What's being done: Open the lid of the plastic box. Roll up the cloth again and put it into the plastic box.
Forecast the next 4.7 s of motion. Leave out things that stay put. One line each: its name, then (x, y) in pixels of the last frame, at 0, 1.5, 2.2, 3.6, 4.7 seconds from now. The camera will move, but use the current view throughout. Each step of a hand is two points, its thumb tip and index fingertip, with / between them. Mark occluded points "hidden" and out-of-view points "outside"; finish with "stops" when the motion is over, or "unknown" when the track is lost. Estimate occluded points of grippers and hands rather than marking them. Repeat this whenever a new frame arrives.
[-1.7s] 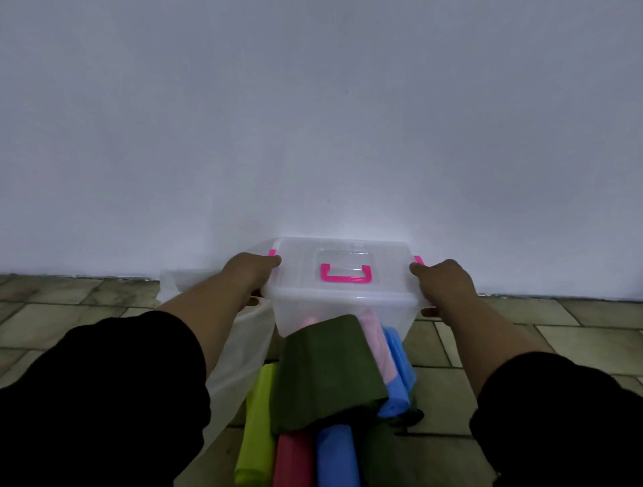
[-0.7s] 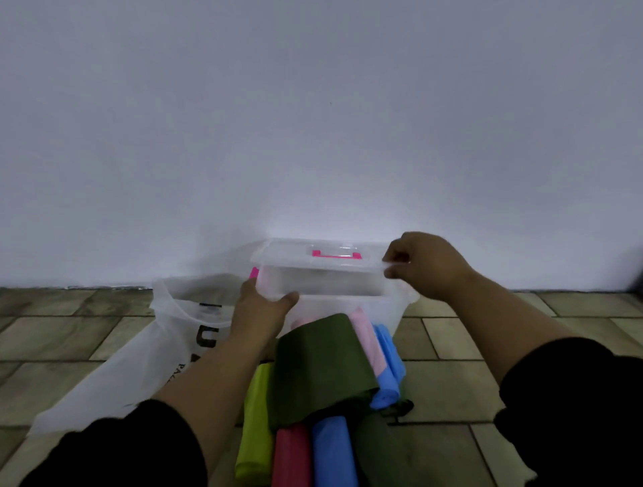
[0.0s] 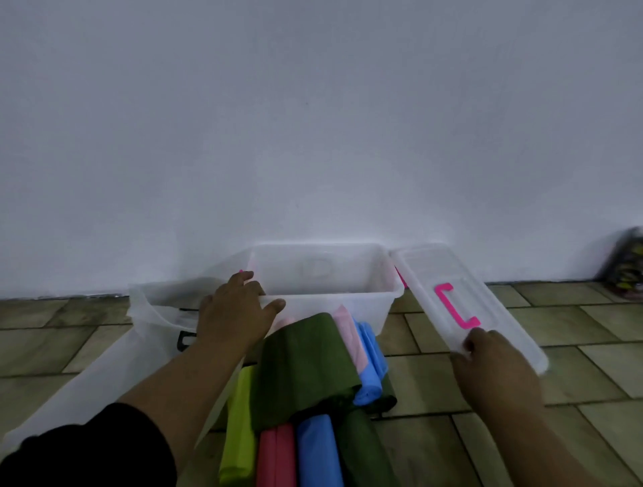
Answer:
clear plastic lid with pink handle: (464, 304) (437, 350) stops
dark green cloth roll: (362, 447) (366, 468) (389, 452) outside outside
left hand: (281, 298)/(262, 289) outside/(345, 431) outside/(329, 453) outside outside
right hand: (456, 350)/(464, 343) outside/(383, 454) (392, 472)/(399, 451) outside outside

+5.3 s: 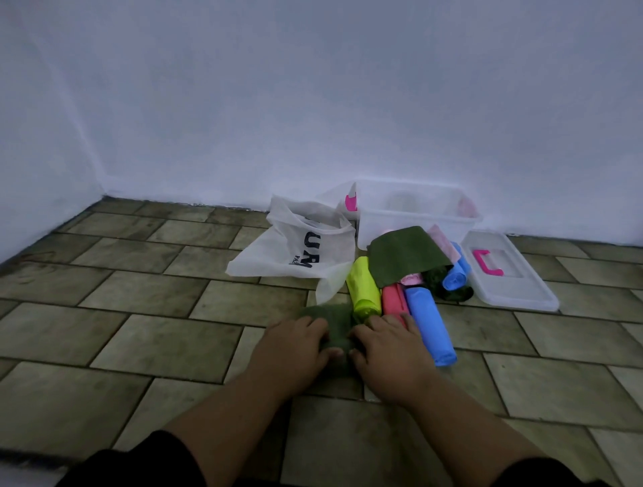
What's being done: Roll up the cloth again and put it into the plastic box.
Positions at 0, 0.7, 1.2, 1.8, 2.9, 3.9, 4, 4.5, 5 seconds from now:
dark green cloth roll: (339, 341) (339, 341) (335, 330) (368, 269) (367, 211) (377, 209) stops
blue cloth roll: (430, 325) (430, 325) (430, 325) (430, 325) (430, 325) (419, 327) (430, 329) (468, 343) (476, 309)
red cloth roll: (395, 303) (395, 303) (395, 303) (395, 303) (395, 303) (395, 303) (395, 303) (430, 310) (466, 300)
left hand: (341, 347)/(322, 338) (335, 337)/(323, 328) (330, 321)/(291, 312) (380, 248)/(353, 213) (375, 208)/(351, 197) (411, 262)/(408, 246) (413, 270)/(411, 254) (451, 352)/(448, 338) (467, 303)/(456, 297)
right hand: (348, 344)/(349, 333) (345, 345)/(350, 330) (343, 339)/(353, 341) (364, 287)/(361, 265) (371, 217)/(373, 223) (416, 327)/(432, 297) (439, 329)/(455, 297) (477, 339)/(498, 332) (500, 315)/(513, 299)

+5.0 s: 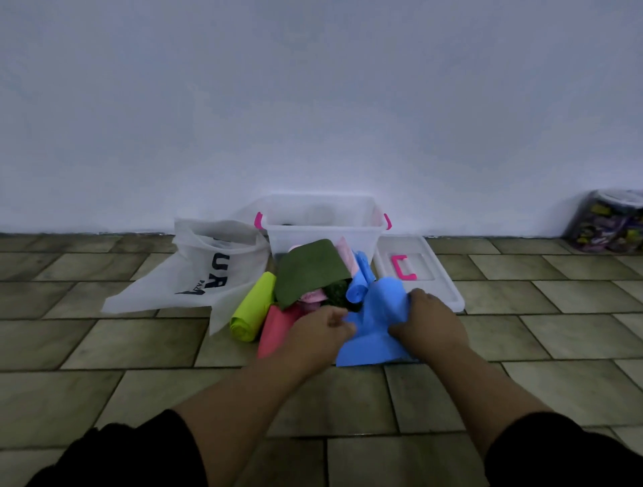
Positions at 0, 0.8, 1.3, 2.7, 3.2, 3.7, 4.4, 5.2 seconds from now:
blue cloth roll: (377, 321) (352, 393) (380, 383) (355, 360) (356, 365) (362, 361) (366, 352) (363, 371)
left hand: (353, 320)/(349, 313) (362, 351)/(353, 357) (375, 407)/(382, 366) (376, 315)/(359, 324) (344, 382)/(352, 360) (346, 377)/(356, 348) (351, 350)/(354, 334) (363, 337)/(338, 313)
right hand: (396, 326)/(409, 307) (372, 401)/(351, 371) (365, 358)/(362, 349) (325, 386)/(350, 355) (365, 384)/(366, 363) (370, 351)/(374, 354) (371, 366)/(374, 343) (371, 378)/(372, 369)

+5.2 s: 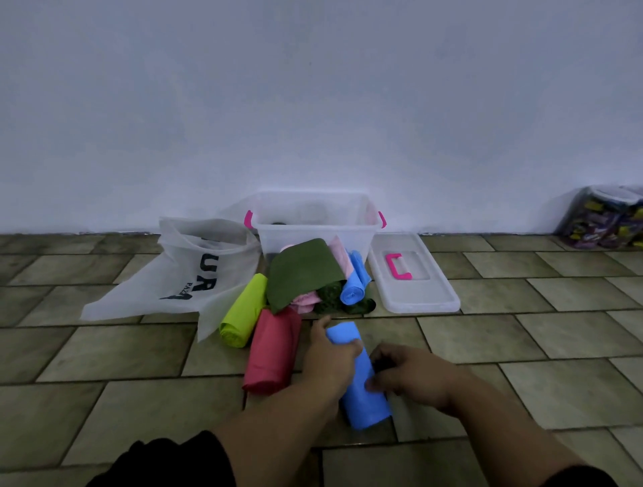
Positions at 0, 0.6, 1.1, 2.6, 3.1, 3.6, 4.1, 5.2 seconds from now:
blue cloth roll: (359, 376) (347, 187) (295, 224) stops
red cloth roll: (272, 349) (272, 349) (272, 349) (342, 354) (342, 366) (357, 354) (347, 356) (338, 354)
left hand: (359, 341)/(332, 316) (299, 209)/(266, 193) (292, 221)/(258, 203) (327, 368)/(329, 369) (318, 359)/(325, 341) (342, 386)/(355, 354) (357, 367)/(352, 340) (320, 337)/(292, 311)
right hand: (368, 384)/(368, 374) (342, 192)/(359, 181) (301, 230)/(303, 234) (336, 354)/(352, 331) (351, 369)/(344, 354) (366, 334)/(361, 333) (346, 368)/(340, 343) (342, 357)/(349, 347)

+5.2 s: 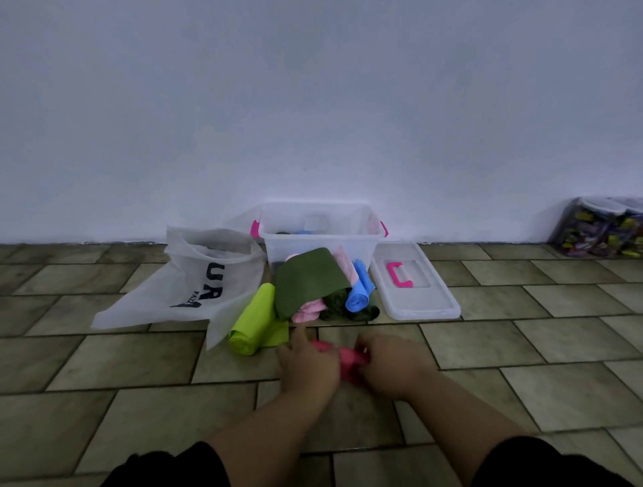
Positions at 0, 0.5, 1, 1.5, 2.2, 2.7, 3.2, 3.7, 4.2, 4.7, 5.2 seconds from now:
red cloth roll: (346, 360) (335, 386) (339, 294) (330, 223) (316, 233) stops
lime green cloth roll: (255, 319) (255, 319) (255, 319) (255, 319) (255, 319) (255, 319) (299, 341) (340, 341) (333, 377) (331, 368) (331, 383)
left hand: (328, 343)/(300, 319) (328, 346)/(318, 328) (338, 252)/(324, 231) (299, 232)/(276, 210) (299, 233)/(276, 211) (272, 258)/(268, 250) (307, 352)/(295, 332) (325, 339)/(335, 406) (329, 309)/(339, 310) (339, 328)/(336, 340) (339, 337)/(338, 344)
right hand: (350, 363)/(356, 354) (339, 402)/(340, 396) (344, 297)/(336, 288) (333, 227)/(335, 224) (321, 244)/(328, 247) (322, 248)/(323, 255) (300, 356)/(296, 331) (370, 363)/(353, 325) (369, 408)/(349, 369) (304, 399)/(330, 352) (338, 415)/(336, 373)

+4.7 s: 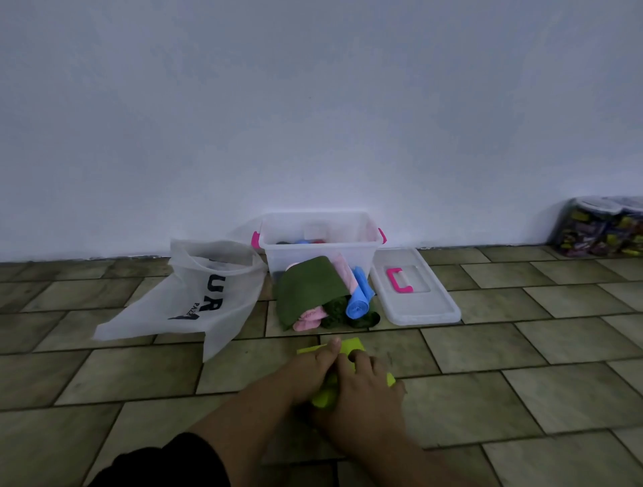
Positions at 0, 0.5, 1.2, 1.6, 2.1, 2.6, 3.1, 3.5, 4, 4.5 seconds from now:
lime green cloth roll: (333, 375) (332, 390) (347, 382) (352, 382) (352, 386) (341, 381) (353, 229) (332, 238) (328, 242) (326, 235)
left hand: (339, 334)/(337, 347) (340, 344)/(339, 351) (346, 372)/(341, 364) (350, 393)/(343, 363) (344, 363)/(315, 338) (346, 343)/(309, 308) (311, 245)/(290, 224) (319, 257)/(287, 232) (319, 260)/(288, 233) (303, 256)/(288, 232)
right hand: (306, 406)/(332, 359) (340, 422)/(338, 380) (357, 380)/(358, 367) (361, 374)/(359, 360) (355, 380)/(363, 375) (338, 389)/(343, 373) (358, 228)/(358, 222) (337, 246)/(337, 242) (329, 255)/(339, 257) (325, 264)/(333, 263)

